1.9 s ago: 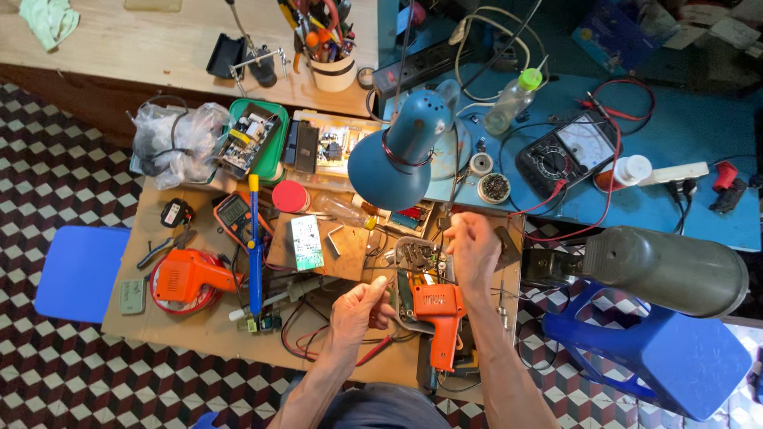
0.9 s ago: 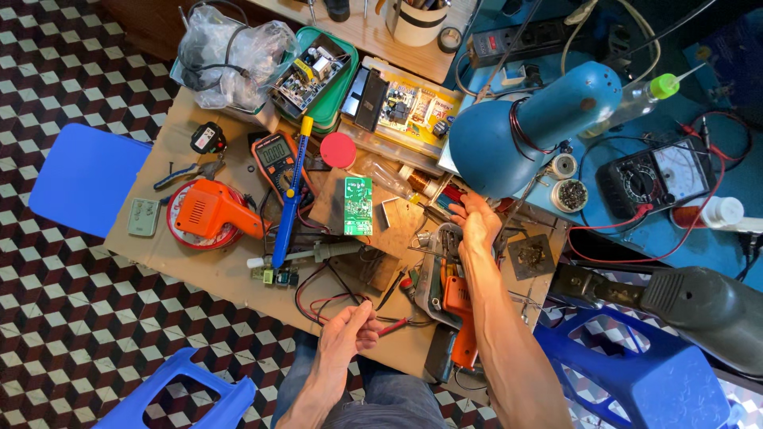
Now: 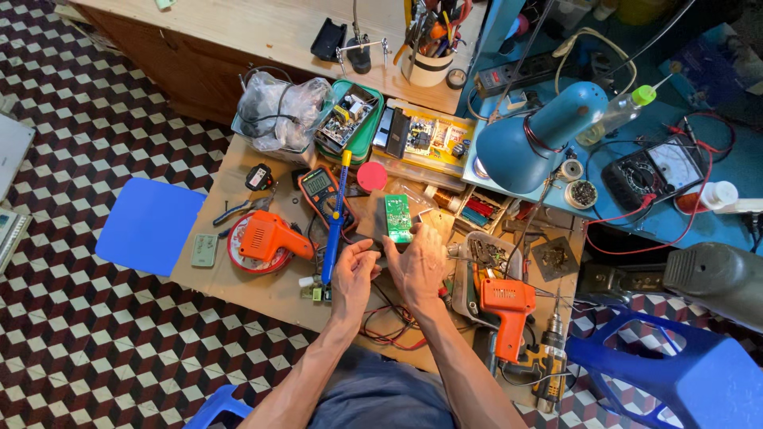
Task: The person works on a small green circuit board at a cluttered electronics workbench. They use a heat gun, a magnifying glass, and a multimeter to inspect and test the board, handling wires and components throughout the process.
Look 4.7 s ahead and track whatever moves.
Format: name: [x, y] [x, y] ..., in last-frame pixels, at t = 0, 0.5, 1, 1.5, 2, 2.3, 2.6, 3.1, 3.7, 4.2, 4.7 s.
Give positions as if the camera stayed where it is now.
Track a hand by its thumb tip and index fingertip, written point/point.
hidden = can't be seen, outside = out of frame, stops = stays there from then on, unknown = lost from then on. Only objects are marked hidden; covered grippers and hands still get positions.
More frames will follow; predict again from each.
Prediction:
small green circuit board: [398, 218] [421, 243] [434, 240] [474, 234] [472, 230] [471, 230] [466, 230] [459, 229] [457, 230] stops
left hand: [372, 254]/[371, 244] [400, 236]/[411, 231] [425, 224]/[434, 225] [472, 217]/[478, 220] [471, 209]/[480, 210] [469, 210]/[478, 211] [462, 209]/[471, 213] [453, 208]/[462, 211] [451, 208]/[459, 212] [447, 210]/[456, 214] [446, 211]/[454, 214]
right hand: [387, 239]/[413, 231] [435, 262]/[419, 251] [455, 256]/[434, 249] [494, 249]/[476, 239] [500, 237]/[479, 230] [499, 234]/[476, 227] [495, 232]/[473, 225] [494, 234]/[472, 229] stops

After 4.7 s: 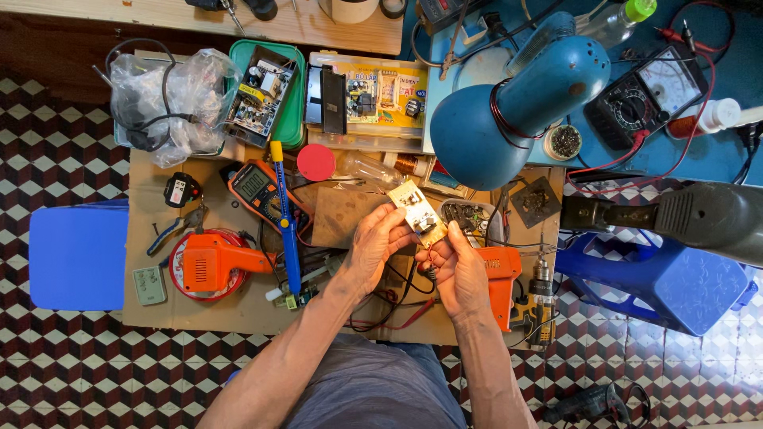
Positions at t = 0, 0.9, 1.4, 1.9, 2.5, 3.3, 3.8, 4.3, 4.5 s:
small green circuit board: [418, 212] [417, 214] [415, 212] [414, 211] [411, 204] [416, 209] [404, 202] stops
left hand: [400, 209]/[411, 207] [400, 209]/[413, 206] [398, 211]/[410, 207] [396, 209]/[408, 206] [393, 204]/[404, 196] [412, 203]/[417, 185] [409, 196]/[394, 184] [401, 198]/[386, 185] [399, 199]/[385, 185]
right hand: [455, 224]/[434, 225] [456, 225]/[431, 225] [453, 224]/[429, 226] [452, 225]/[430, 229] [450, 221]/[428, 223] [433, 234]/[425, 231] stops

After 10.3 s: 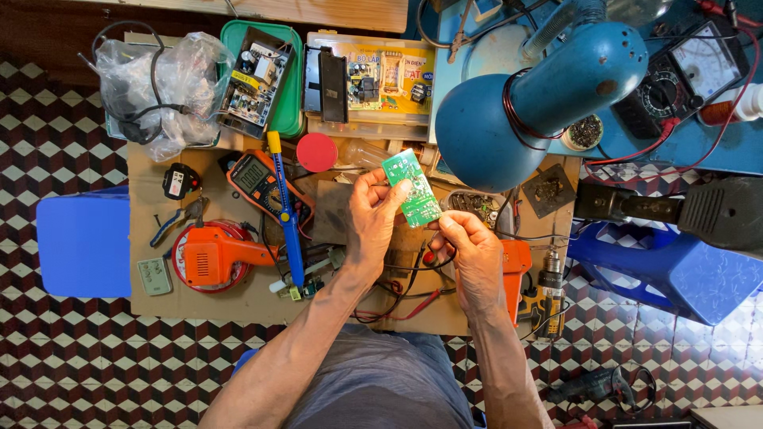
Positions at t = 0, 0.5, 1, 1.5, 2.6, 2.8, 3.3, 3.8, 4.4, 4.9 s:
small green circuit board: [411, 188] [410, 189] [409, 188] [405, 192] [301, 237] [276, 216] [282, 210] [309, 213] [199, 269] [394, 248]
magnifying glass with clip stand: hidden hidden hidden outside outside outside outside outside [298, 275] [551, 300]
left hand: [404, 186]/[392, 173] [403, 186]/[391, 174] [402, 185]/[390, 171] [398, 198]/[399, 185] [327, 239]/[339, 237] [296, 222]/[313, 220] [285, 190]/[295, 185] [296, 210]/[306, 205] [222, 281]/[236, 257] [417, 274]/[421, 267]
right hand: [447, 220]/[438, 219] [446, 222]/[436, 219] [445, 222]/[435, 219] [439, 220]/[432, 221] [496, 230]/[489, 212] [330, 121]/[334, 106] outside outside [315, 317]/[311, 296] [548, 346]/[540, 324]

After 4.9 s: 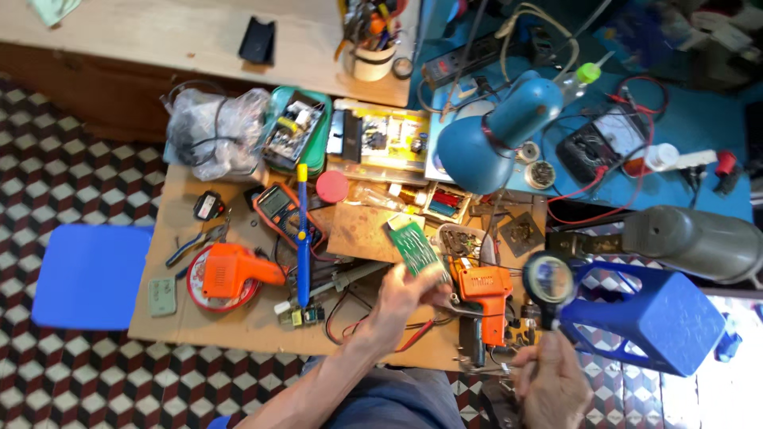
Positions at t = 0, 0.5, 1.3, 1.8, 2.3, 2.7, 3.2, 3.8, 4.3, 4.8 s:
small green circuit board: [416, 249] [399, 196] stops
magnifying glass with clip stand: [547, 312] [451, 248] [437, 241] stops
left hand: [437, 267]/[438, 269] [411, 209]/[414, 203] stops
right hand: [551, 340]/[542, 326] [456, 272]/[454, 256] [440, 260]/[438, 247] [438, 259]/[440, 243] [434, 262]/[433, 248] stops

